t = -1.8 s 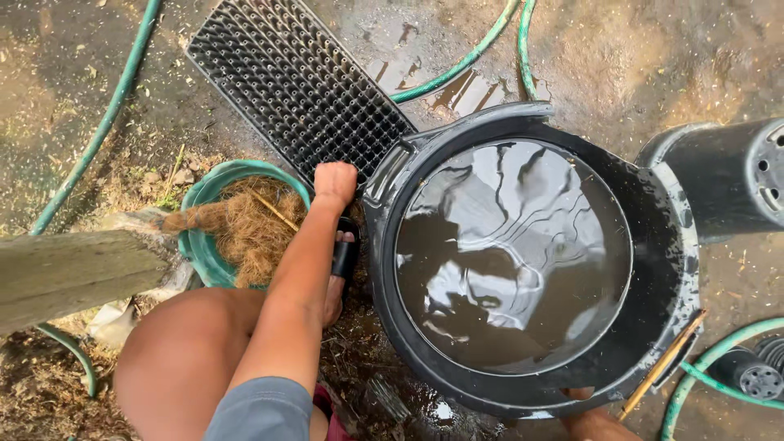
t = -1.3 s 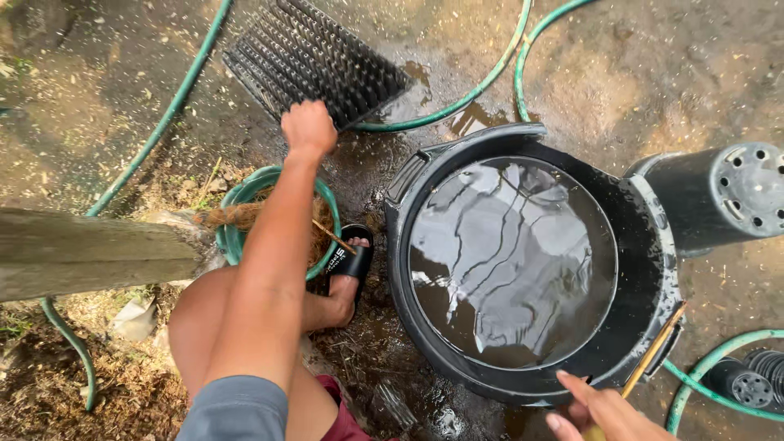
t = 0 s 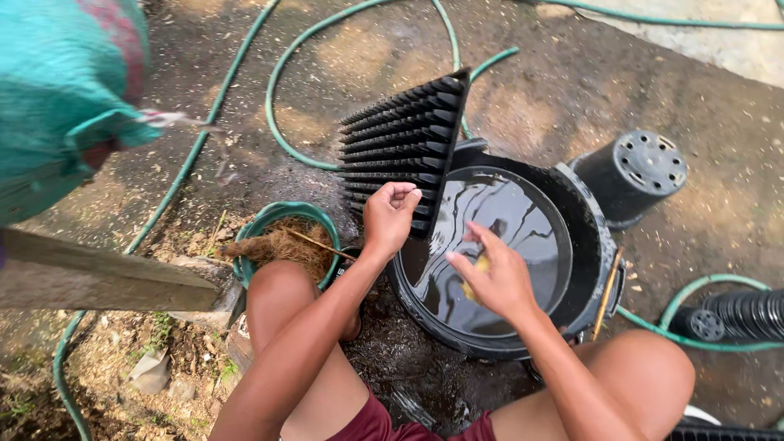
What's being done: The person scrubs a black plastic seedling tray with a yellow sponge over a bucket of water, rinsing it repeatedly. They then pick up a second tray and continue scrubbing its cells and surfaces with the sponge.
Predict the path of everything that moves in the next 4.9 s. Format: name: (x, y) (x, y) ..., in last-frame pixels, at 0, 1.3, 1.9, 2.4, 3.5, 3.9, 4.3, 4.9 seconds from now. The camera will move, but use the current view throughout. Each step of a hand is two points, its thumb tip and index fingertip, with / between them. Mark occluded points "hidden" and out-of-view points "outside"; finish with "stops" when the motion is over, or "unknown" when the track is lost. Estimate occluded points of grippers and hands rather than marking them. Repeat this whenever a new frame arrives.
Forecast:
black plastic seedling tray: (402, 153) (499, 139) (519, 194) (436, 223) (401, 266) (399, 266) (416, 255) (415, 262)
yellow sponge: (475, 277) (614, 292) (642, 330) (500, 354) (403, 328) (497, 283) (540, 283) (381, 252)
left hand: (417, 191)/(413, 189) (368, 169)/(362, 158) (398, 190)/(405, 177) (394, 201)/(418, 188) (365, 255)/(332, 231) (366, 250)/(335, 225) (379, 238)/(365, 225) (358, 239)/(380, 242)
right hand: (453, 261)/(471, 230) (617, 249)/(633, 220) (594, 299)/(613, 257) (451, 329)/(479, 284) (388, 308)/(393, 293) (508, 267)/(505, 262) (544, 268)/(546, 267) (383, 256)/(384, 243)

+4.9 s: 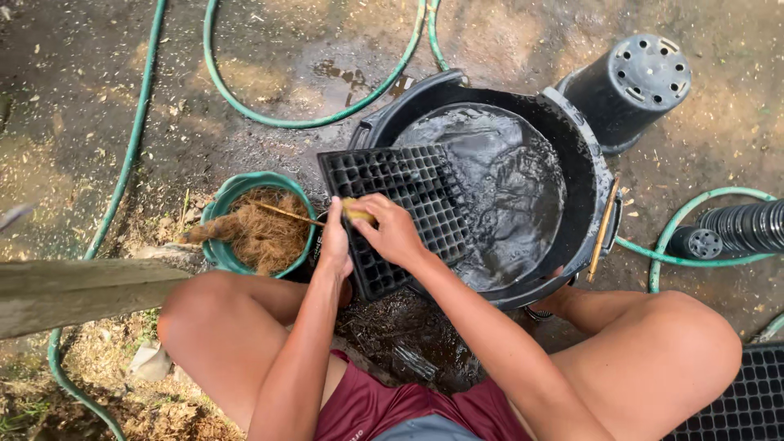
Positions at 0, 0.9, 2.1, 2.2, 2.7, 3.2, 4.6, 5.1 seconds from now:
yellow sponge: (358, 211) (349, 225) (353, 272) (360, 271) (391, 263) (514, 225) (447, 149) (511, 177)
left hand: (334, 199)/(358, 199) (327, 205)/(343, 210) (333, 205)/(343, 196) (337, 208)/(344, 197) (328, 201)/(338, 193) (348, 198)/(347, 191) (365, 194)/(356, 192) (343, 188)/(341, 191)
right hand: (361, 215)/(359, 200) (351, 231)/(355, 216) (353, 278)/(350, 241) (357, 271)/(353, 242) (391, 254)/(377, 235) (519, 211)/(507, 208) (456, 143)/(449, 131) (520, 161)/(514, 158)

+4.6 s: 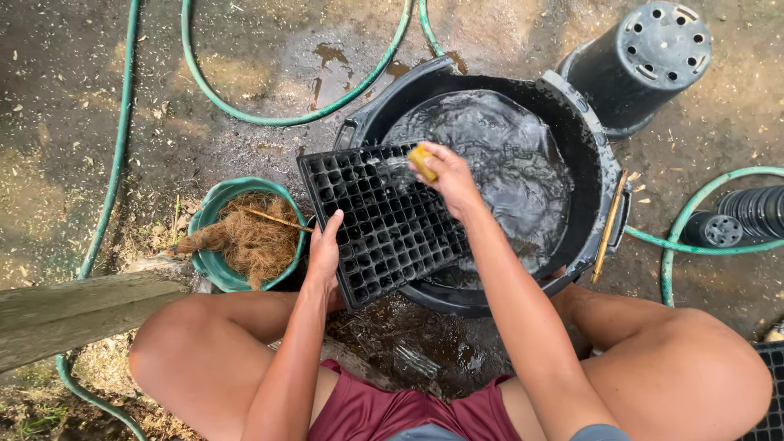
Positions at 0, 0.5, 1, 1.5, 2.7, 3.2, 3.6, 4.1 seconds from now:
black plastic seedling tray: (386, 220) (384, 216) (385, 218) (378, 213) (342, 288) (372, 243) (444, 131) (494, 76)
yellow sponge: (423, 162) (492, 186) (513, 196) (447, 224) (446, 257) (495, 201) (661, 102) outside
left hand: (339, 214)/(334, 208) (317, 208)/(319, 205) (323, 217)/(319, 213) (345, 224)/(335, 205) (224, 357)/(211, 268) (228, 339)/(194, 273) (290, 234)/(283, 217) (390, 247)/(393, 237)
right hand: (431, 156)/(425, 142) (501, 170)/(495, 165) (516, 190)/(518, 174) (447, 198)/(443, 209) (443, 235)/(438, 228) (498, 175)/(497, 177) (685, 65)/(682, 69) outside

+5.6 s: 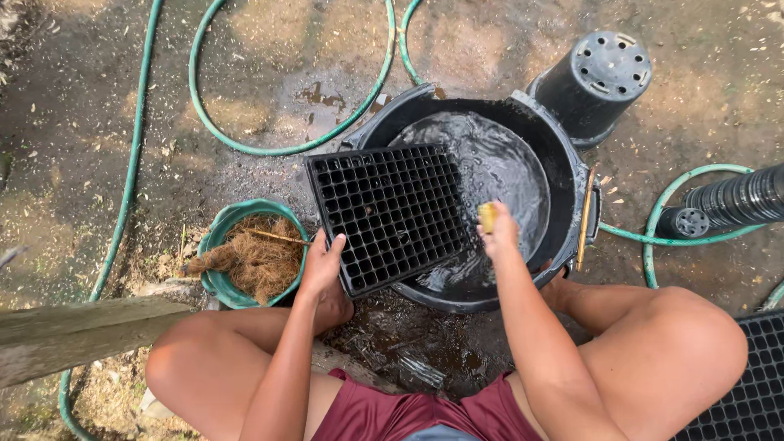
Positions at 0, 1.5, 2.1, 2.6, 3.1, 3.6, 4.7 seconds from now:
black plastic seedling tray: (388, 214) (382, 209) (376, 215) (370, 214) (373, 216) (364, 215) (364, 219)
yellow sponge: (488, 217) (379, 209) (329, 220) (324, 202) (323, 244) (321, 288) (306, 249)
left hand: (342, 238)/(340, 224) (329, 228)/(339, 226) (321, 229)/(326, 222) (318, 225)/(326, 215) (316, 235)/(329, 220) (279, 248)/(324, 223) (281, 246)/(323, 219)
right hand: (493, 197)/(486, 199) (377, 215)/(374, 203) (333, 221)/(333, 216) (328, 216)/(325, 203) (324, 250)/(322, 241) (325, 293)/(325, 288) (316, 260)/(313, 255)

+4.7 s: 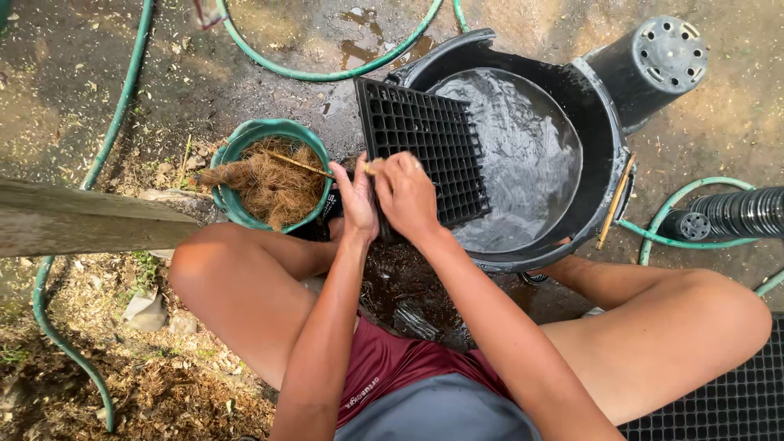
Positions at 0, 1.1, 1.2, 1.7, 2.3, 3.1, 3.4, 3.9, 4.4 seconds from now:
yellow sponge: (371, 168) (395, 253) (393, 256) (441, 233) (436, 227) (430, 221) (448, 214) (522, 217) (413, 225)
left hand: (333, 165)/(378, 146) (384, 198)/(385, 206) (383, 195)/(390, 201) (380, 195)/(376, 201) (378, 194)/(377, 200) (378, 187)/(386, 195) (376, 184)/(380, 195) (380, 183)/(385, 191) (383, 181)/(398, 185)
right hand: (379, 181)/(377, 176) (396, 261)/(396, 254) (398, 264)/(397, 257) (437, 233)/(438, 226) (454, 217)/(455, 217) (432, 224)/(434, 226) (451, 216)/(455, 217) (513, 212)/(520, 209) (414, 230)/(418, 224)

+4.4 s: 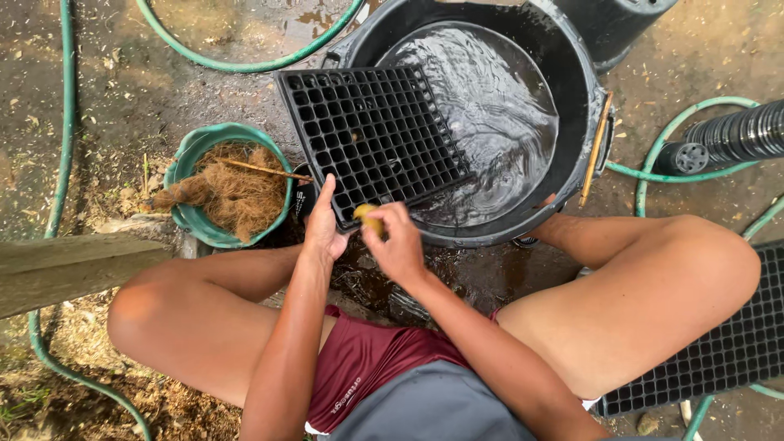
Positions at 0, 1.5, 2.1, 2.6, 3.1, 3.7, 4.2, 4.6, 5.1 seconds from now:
black plastic seedling tray: (371, 141) (375, 139) (376, 141) (375, 139) (376, 134) (373, 132) (369, 129) (372, 124) (369, 119)
yellow sponge: (369, 218) (390, 226) (379, 228) (503, 187) (386, 191) (347, 212) (351, 230) (357, 204) (367, 207)
left hand: (330, 176)/(352, 175) (326, 171)/(352, 170) (328, 172)/(354, 172) (330, 175)/(336, 176) (323, 173)/(338, 175) (322, 174)/(346, 179) (321, 173)/(333, 170) (325, 172)/(340, 168) (324, 165)/(337, 161)
right hand: (371, 223)/(374, 216) (398, 214)/(397, 210) (386, 219)/(385, 215) (506, 171)/(506, 160) (383, 159)/(383, 172) (347, 212)/(343, 203) (344, 222)/(335, 202) (341, 204)/(337, 203) (359, 217)/(342, 193)

